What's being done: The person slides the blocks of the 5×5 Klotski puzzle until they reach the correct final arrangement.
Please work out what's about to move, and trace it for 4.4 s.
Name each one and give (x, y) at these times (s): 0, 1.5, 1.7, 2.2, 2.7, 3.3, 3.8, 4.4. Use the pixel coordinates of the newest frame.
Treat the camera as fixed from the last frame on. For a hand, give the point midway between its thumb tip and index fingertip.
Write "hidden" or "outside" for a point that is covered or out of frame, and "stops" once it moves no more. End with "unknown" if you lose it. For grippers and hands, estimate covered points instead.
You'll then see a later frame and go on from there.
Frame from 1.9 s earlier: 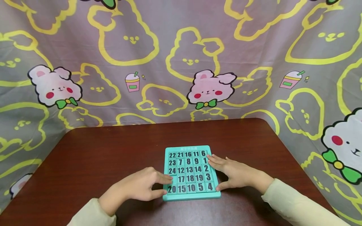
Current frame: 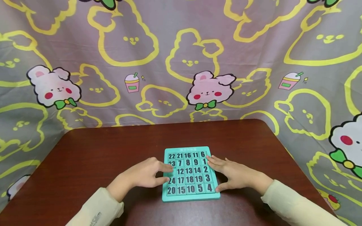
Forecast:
number 23 tile: (172, 164) (172, 172) stops
number 22 tile: (172, 156) (172, 156) (172, 156) (172, 156) (172, 158) (172, 164) stops
left hand: (171, 177) (170, 179) (170, 174) (173, 164) (173, 165) (173, 172) (178, 167) (181, 165)

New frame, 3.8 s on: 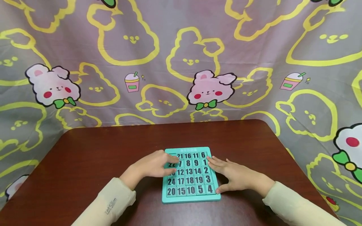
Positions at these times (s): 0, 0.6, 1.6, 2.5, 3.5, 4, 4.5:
number 11 tile: (196, 155) (196, 155) (196, 155) (196, 155) (196, 155) (193, 155) (188, 155)
left hand: (178, 167) (181, 165) (183, 163) (186, 163) (197, 162) (196, 163) (191, 164)

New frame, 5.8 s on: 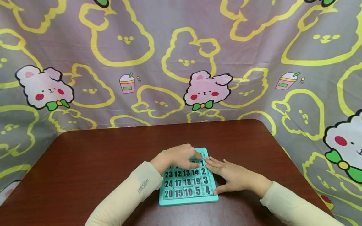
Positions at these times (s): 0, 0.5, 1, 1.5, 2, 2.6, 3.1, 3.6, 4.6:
number 6 tile: (200, 156) (199, 156) (193, 157) stops
number 1 tile: (202, 163) (202, 163) (202, 163) (202, 163) (202, 164) (201, 158) stops
left hand: (202, 164) (200, 165) (193, 165) (196, 168) (202, 174) (201, 167) (200, 165) (201, 181) (203, 178)

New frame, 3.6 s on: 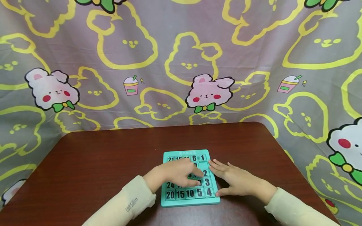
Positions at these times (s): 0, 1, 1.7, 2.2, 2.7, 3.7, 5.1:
number 2 tile: (205, 173) (204, 168) (204, 165) stops
number 3 tile: (207, 182) (207, 182) (207, 182) (207, 182) (207, 181) (205, 173) (205, 173)
left hand: (203, 182) (205, 179) (204, 177) (207, 192) (207, 194) (202, 186) (208, 197)

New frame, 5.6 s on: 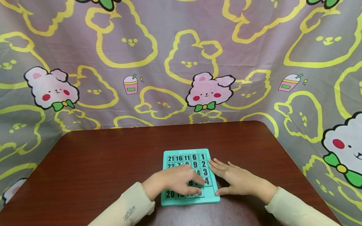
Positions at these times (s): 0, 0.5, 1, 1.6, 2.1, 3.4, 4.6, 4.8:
number 5 tile: (200, 192) (200, 192) (200, 192) (206, 191) stops
number 10 tile: (190, 193) (190, 193) (190, 193) (190, 193) (190, 193) (199, 191) stops
left hand: (204, 190) (196, 198) (198, 205) (206, 205) (203, 203) (198, 204) (181, 203) (183, 203)

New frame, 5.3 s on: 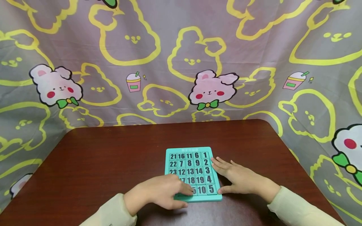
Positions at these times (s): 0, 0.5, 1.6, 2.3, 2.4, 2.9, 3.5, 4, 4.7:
number 20 tile: hidden (173, 192) (178, 191) (182, 190) stops
number 24 tile: (173, 181) (173, 181) (173, 181) (173, 181) (173, 181) (173, 183) (173, 191) stops
left hand: (191, 202) (179, 198) (177, 202) (173, 191) (172, 190) (172, 192) (171, 199) (171, 190) (173, 179)

